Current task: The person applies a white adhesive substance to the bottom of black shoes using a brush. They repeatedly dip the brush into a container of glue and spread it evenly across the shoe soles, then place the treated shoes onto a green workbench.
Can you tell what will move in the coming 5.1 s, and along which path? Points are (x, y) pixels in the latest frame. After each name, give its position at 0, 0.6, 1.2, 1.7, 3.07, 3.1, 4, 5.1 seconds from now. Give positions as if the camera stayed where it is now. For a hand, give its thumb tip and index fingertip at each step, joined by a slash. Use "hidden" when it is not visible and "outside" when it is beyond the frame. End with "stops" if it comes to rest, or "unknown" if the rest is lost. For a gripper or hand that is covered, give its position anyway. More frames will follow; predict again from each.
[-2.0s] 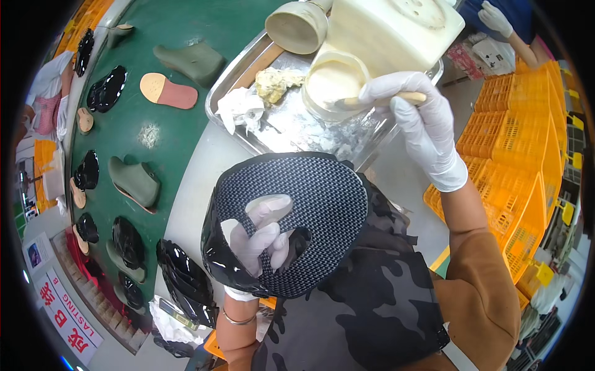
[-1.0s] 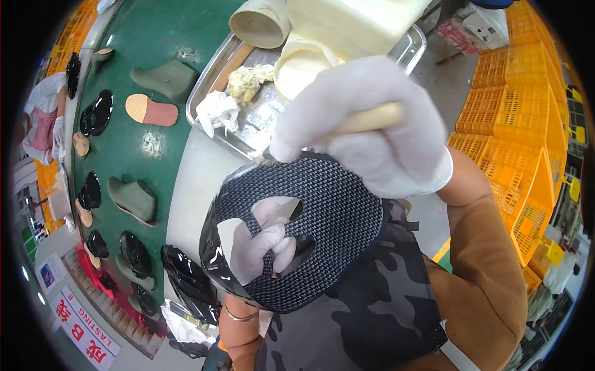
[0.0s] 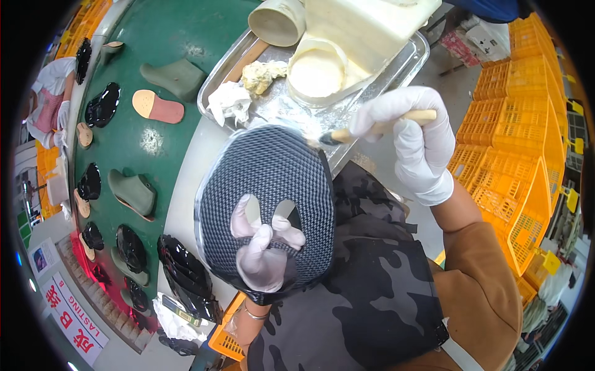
wooden glue brush: (372, 128) (368, 117) (374, 152) (368, 142) (381, 190) (380, 200) (355, 170) outside
glossy black shoe upper: (266, 211) (257, 207) (247, 217) (235, 214) (242, 211) (242, 213) (238, 223) (179, 221)
left hand: (262, 229)/(247, 195) (258, 234)/(226, 200) (256, 244)/(226, 220) (240, 229)/(211, 202) (252, 198)/(216, 165) (253, 198)/(216, 165) (202, 239)/(215, 190) (185, 239)/(165, 220)
right hand: (396, 121)/(380, 106) (432, 103)/(409, 84) (408, 131)/(394, 116) (380, 127)/(387, 95) (393, 231)/(391, 165) (406, 239)/(400, 170) (355, 185)/(361, 151) outside

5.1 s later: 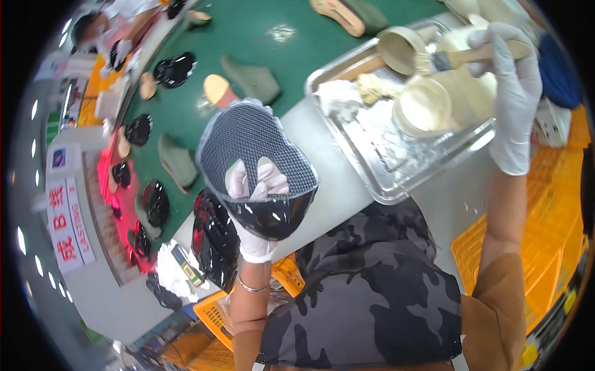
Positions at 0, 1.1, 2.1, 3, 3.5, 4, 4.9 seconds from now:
wooden glue brush: (470, 56) (456, 111) (458, 137) stops
glossy black shoe upper: (258, 169) (241, 154) (332, 199) (342, 201) (299, 182) (269, 187) (172, 156)
crumpled white rag: (338, 99) (338, 99) (345, 95) (379, 156) (456, 209) (415, 204) (447, 213)
left hand: (256, 187)/(242, 163) (234, 200)/(230, 173) (306, 248)/(325, 228) (319, 242)/(338, 222) (275, 233)/(287, 203) (253, 233)/(254, 200) (175, 162)/(166, 150)
right hand: (497, 40)/(488, 29) (467, 106)/(475, 97) (365, 107)/(355, 87) (389, 171)/(372, 160) (456, 211)/(454, 203) (413, 204)/(416, 193) (446, 213)/(438, 202)

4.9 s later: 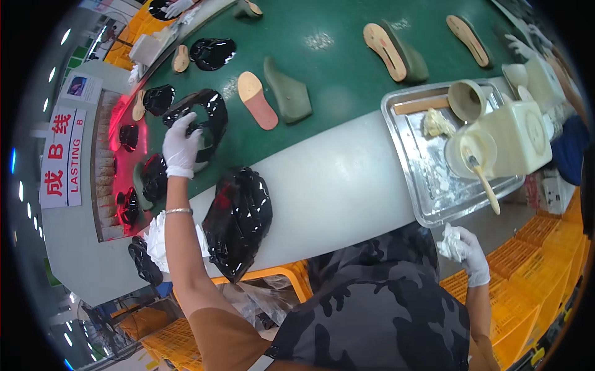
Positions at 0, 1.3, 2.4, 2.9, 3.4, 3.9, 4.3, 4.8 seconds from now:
wooden glue brush: (483, 181) (483, 181) (483, 181) (490, 173) (487, 173) (524, 176) (501, 169) (515, 171)
glossy black shoe upper: (198, 122) (208, 135) stops
glossy black shoe upper: (237, 221) (237, 221) (217, 246) (188, 267) (351, 222) (407, 219) (414, 231) (415, 214)
crumpled white rag: (452, 244) (453, 256) (421, 129) stops
left hand: (199, 130)/(193, 115) (186, 252)/(183, 237) (213, 275)/(217, 260) (196, 295)/(183, 277) (344, 229)/(343, 202) (408, 212)/(418, 200) (419, 221)/(422, 207) (422, 210)/(421, 196)
right hand: (453, 243)/(447, 233) (456, 251)/(453, 250) (487, 204)/(486, 192) (502, 183)/(505, 171) (487, 177)/(488, 166) (531, 177)/(527, 166) (508, 177)/(512, 164) (522, 171)/(518, 158)

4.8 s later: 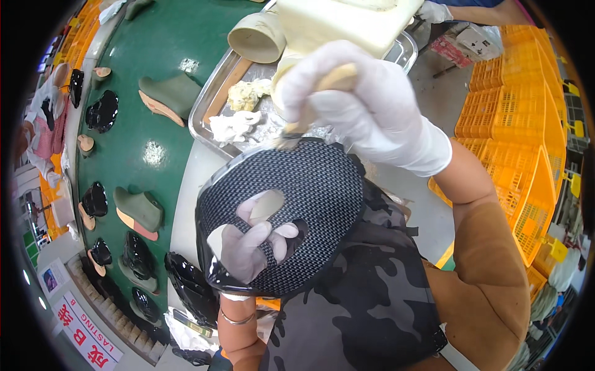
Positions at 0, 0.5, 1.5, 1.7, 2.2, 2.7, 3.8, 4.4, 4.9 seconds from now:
wooden glue brush: (314, 107) (359, 126) (354, 149) (342, 129) (311, 146) (315, 176) (341, 266) (327, 159) (303, 21)
glossy black shoe upper: (281, 218) (261, 211) (237, 202) (235, 198) (233, 204) (248, 196) (220, 223) (209, 194) (249, 203)
left hand: (265, 227)/(272, 198) (254, 232)/(244, 197) (242, 233)/(209, 209) (242, 232)/(205, 212) (233, 240)/(205, 216) (210, 227)/(199, 198) (199, 269)/(175, 242) (196, 242)/(179, 214) (236, 248)/(222, 237)
right hand: (314, 103)/(296, 88) (387, 114)/(371, 104) (377, 109)/(369, 101) (374, 92)/(366, 84) (317, 118)/(315, 102) (293, 187)/(292, 153) (330, 275)/(339, 250) (344, 124)/(345, 92) outside

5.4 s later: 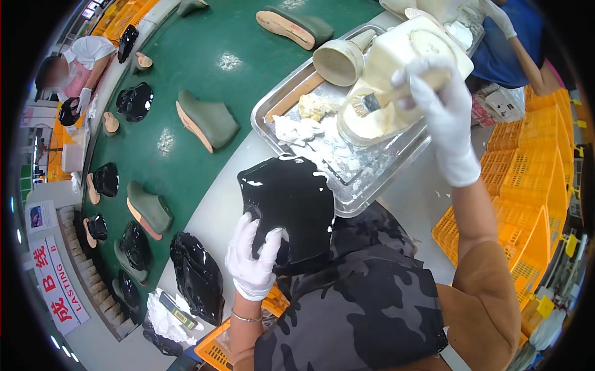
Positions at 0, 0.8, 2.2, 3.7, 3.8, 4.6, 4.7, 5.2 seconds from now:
wooden glue brush: (395, 95) (394, 138) (394, 138) (394, 138) (394, 138) (394, 126) (388, 127) (423, 123)
glossy black shoe upper: (286, 211) (296, 221) (268, 232) (153, 200) stops
glossy black shoe upper: (197, 276) (197, 276) (197, 276) (205, 277) (205, 276) (195, 291) (199, 279) (312, 226)
crumpled white rag: (297, 129) (286, 130) (329, 154) (293, 113) stops
left hand: (269, 240)/(278, 228) (274, 250)/(293, 234) (250, 256)/(258, 240) (208, 314)/(195, 296) (208, 313)/(195, 297) (190, 307)/(168, 295) (183, 296)/(171, 280) (298, 223)/(309, 202)
right hand: (413, 75)/(412, 67) (300, 136)/(284, 123) (345, 163)/(322, 147) (383, 170)/(375, 159) (391, 166)/(383, 157) (400, 138)/(391, 125) (393, 136)/(385, 124) (440, 115)/(430, 103)

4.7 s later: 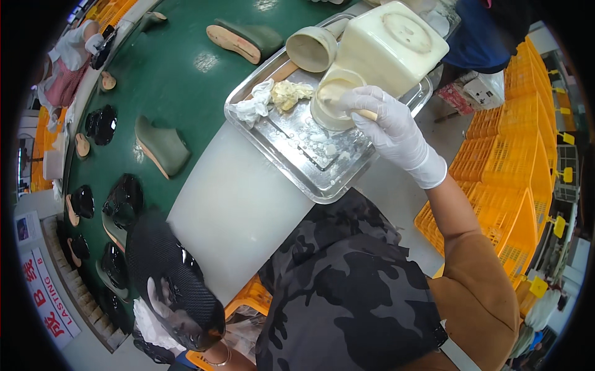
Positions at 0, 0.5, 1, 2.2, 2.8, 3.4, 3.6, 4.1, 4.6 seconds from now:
wooden glue brush: (351, 107) (386, 98) (360, 112) (380, 91) (361, 90) (367, 106) (355, 94) (368, 115) (393, 115)
glossy black shoe upper: (174, 278) (284, 208) (310, 209) (286, 185) (265, 156) (263, 148) (260, 144) (245, 151) (281, 116)
left hand: (159, 297)/(146, 282) (263, 211)/(275, 190) (294, 213)/(304, 199) (270, 214)/(258, 179) (259, 184)/(239, 156) (267, 169)/(245, 141) (267, 166)/(255, 142) (260, 156)/(236, 135) (263, 171)/(265, 161)
right hand: (357, 116)/(348, 103) (404, 87)/(393, 76) (351, 118)/(351, 103) (395, 75)/(389, 64) (380, 71)/(376, 59) (362, 93)/(364, 76) (351, 92)/(354, 74) (362, 108)/(364, 87) (390, 118)/(387, 86)

